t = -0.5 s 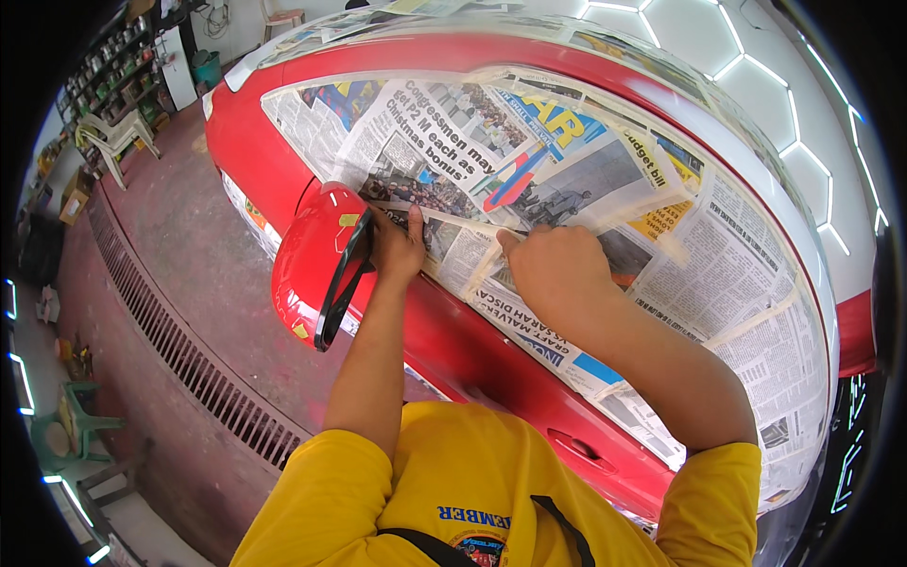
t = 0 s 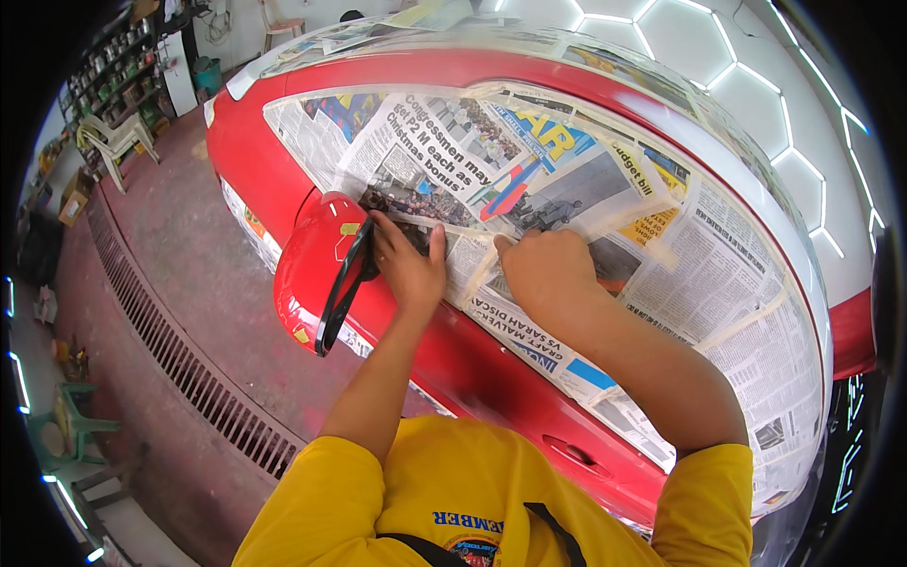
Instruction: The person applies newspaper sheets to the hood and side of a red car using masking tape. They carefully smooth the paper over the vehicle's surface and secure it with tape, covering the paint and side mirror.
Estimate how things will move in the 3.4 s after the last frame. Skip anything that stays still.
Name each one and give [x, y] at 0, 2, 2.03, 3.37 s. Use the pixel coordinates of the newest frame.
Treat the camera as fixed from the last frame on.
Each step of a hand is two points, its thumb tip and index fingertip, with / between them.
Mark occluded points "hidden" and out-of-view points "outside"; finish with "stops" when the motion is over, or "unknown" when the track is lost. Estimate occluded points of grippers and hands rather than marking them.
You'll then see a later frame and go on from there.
left hand: [450, 233]/[380, 213] [491, 440]/[490, 427] [493, 444]/[493, 430] [431, 272]/[427, 262]
right hand: [525, 266]/[508, 243] [508, 491]/[514, 468] [507, 491]/[512, 469] [591, 469]/[594, 458]

